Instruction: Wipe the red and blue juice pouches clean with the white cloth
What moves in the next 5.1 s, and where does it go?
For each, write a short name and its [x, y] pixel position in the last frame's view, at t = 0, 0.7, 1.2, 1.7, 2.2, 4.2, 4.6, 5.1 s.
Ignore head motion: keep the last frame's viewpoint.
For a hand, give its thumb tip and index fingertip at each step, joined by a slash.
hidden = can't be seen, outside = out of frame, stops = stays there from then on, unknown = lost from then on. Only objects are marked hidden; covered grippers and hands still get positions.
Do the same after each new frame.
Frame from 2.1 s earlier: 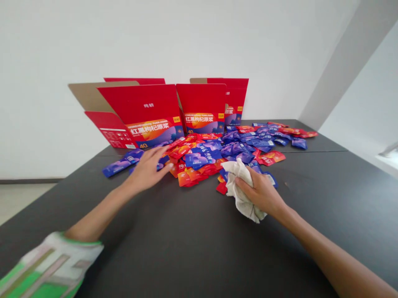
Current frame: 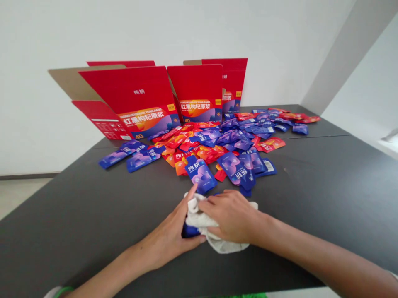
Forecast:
white cloth: [215, 225] [222, 219] [206, 224] [217, 221] [236, 192] [271, 165] [285, 154] [287, 157]
blue juice pouch: [193, 228] [200, 223] [193, 241] [199, 236] [166, 197] [143, 157] stops
bunch of red and blue pouches: [269, 121] [269, 121] [269, 121] [269, 121] [269, 121] [269, 121] [277, 119] [264, 126]
left hand: [202, 236]/[196, 186] [201, 233]/[203, 195] [191, 215]/[193, 221] [195, 216]/[195, 222] [156, 187]/[154, 197] unknown
right hand: [210, 225]/[207, 209] [220, 209]/[218, 197] [208, 225]/[207, 211] [214, 223]/[213, 207] [232, 184]/[231, 175] [268, 151]/[261, 155] [288, 143]/[277, 143] [288, 144]/[278, 145]

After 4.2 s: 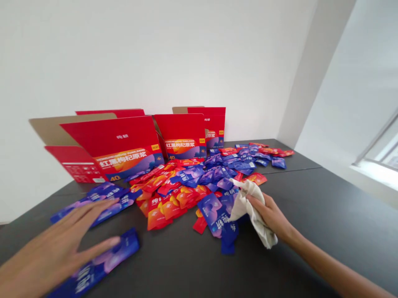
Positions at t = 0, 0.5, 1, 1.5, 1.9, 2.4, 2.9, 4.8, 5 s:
white cloth: [254, 211] [267, 195] [269, 198] [266, 193] [268, 199] [269, 197] [269, 198] outside outside
bunch of red and blue pouches: [254, 156] [259, 153] [249, 160] [248, 161] [234, 167] [225, 163] [220, 169] stops
right hand: [248, 196]/[244, 198] [268, 184]/[259, 182] [268, 185]/[260, 185] [267, 184]/[259, 185] [267, 186]/[258, 186] [268, 184]/[258, 183] [268, 183]/[258, 182] outside/[202, 296] outside/[206, 274]

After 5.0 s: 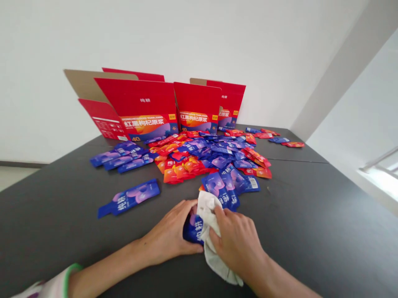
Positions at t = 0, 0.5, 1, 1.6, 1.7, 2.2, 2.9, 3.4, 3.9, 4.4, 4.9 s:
white cloth: [213, 233] [200, 241] [220, 230] [247, 220] [253, 209] [255, 207] [253, 210] [246, 195] [249, 185] [263, 193] [225, 227]
blue juice pouch: [132, 198] [132, 198] [132, 198] [132, 198] [132, 198] [132, 198] [131, 171] [122, 176] stops
blue juice pouch: [195, 228] [187, 235] [199, 228] [205, 223] [195, 221] [125, 172] hidden hidden hidden hidden hidden
red juice pouch: hidden hidden hidden hidden hidden hidden hidden hidden [250, 136] [248, 135] [197, 233]
left hand: [202, 247]/[203, 211] [201, 246]/[206, 206] [200, 247]/[203, 199] [191, 244]/[201, 207] [180, 239]/[191, 207] [123, 186]/[117, 164] [134, 171]/[134, 153] [244, 135]/[244, 131] [254, 140]/[253, 138] [238, 132]/[242, 131] [184, 246]/[193, 225]
right hand: [209, 233]/[209, 217] [205, 235]/[205, 219] [215, 228]/[214, 212] [241, 201]/[240, 201] [248, 198]/[246, 199] [251, 197]/[249, 196] [247, 200]/[248, 205] [247, 190]/[241, 190] [253, 181]/[245, 183] [260, 179]/[252, 182] [219, 213]/[219, 212]

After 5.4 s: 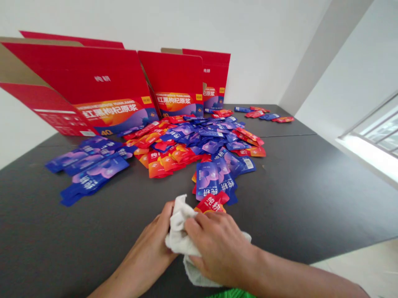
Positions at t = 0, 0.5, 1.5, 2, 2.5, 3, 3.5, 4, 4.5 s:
white cloth: [187, 238] [204, 218] [197, 212] [205, 186] [202, 190] [208, 188] [216, 195] [230, 165] [197, 203]
red juice pouch: [210, 207] [191, 230] [212, 188] [193, 193] [192, 196] [193, 189] [175, 174] [197, 200] [204, 182]
left hand: [189, 235]/[186, 209] [189, 231]/[183, 198] [190, 208]/[187, 175] [193, 194]/[191, 166] [193, 194]/[191, 164] [191, 190]/[187, 164] [157, 174]/[166, 152] [184, 199]/[187, 180] [193, 198]/[194, 175]
right hand: [196, 241]/[196, 223] [204, 226]/[204, 210] [198, 216]/[197, 200] [204, 190]/[203, 178] [205, 196]/[203, 184] [209, 192]/[207, 179] [208, 188]/[206, 179] [224, 157]/[224, 157] [201, 205]/[200, 190]

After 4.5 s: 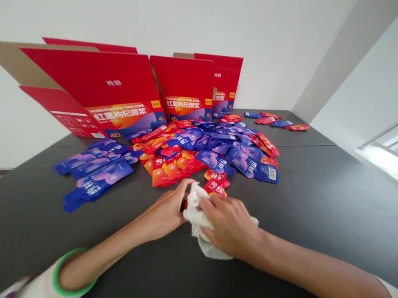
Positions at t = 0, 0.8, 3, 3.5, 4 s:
white cloth: [202, 220] [207, 216] hidden [243, 177] [276, 201]
red juice pouch: [210, 195] [215, 193] hidden hidden [92, 168]
red juice pouch: [265, 120] [265, 120] [271, 116] [273, 110] [213, 212]
left hand: [198, 214]/[200, 187] [202, 216]/[201, 175] [262, 125]/[261, 121] [263, 113]/[259, 112] [192, 210]/[182, 224]
right hand: [206, 223]/[206, 205] [208, 213]/[207, 199] unknown

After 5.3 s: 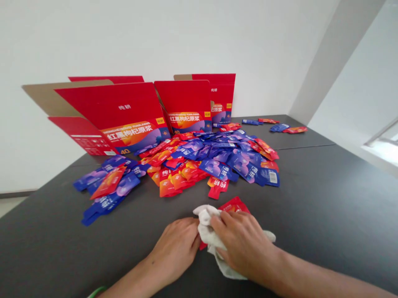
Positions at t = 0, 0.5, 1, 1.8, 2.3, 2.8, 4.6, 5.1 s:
white cloth: [215, 238] [237, 214] [246, 200] [215, 239] [242, 228] [252, 205] hidden [243, 202]
red juice pouch: [227, 214] [218, 225] [225, 217] [231, 223] [220, 236] [214, 228] hidden hidden
red juice pouch: [230, 127] [230, 127] [230, 127] [230, 127] [230, 127] [230, 127] [233, 122] [233, 118]
left hand: [203, 229]/[202, 241] [205, 227]/[203, 238] [216, 238]/[225, 220] [206, 228]/[206, 237] [208, 226]/[206, 237] [195, 217]/[189, 236] [235, 126]/[233, 123] [223, 122]/[222, 116]
right hand: [223, 233]/[218, 218] [235, 207]/[233, 193] [241, 187]/[241, 187] [224, 231]/[220, 215] [235, 225]/[230, 210] [251, 189]/[251, 183] unknown

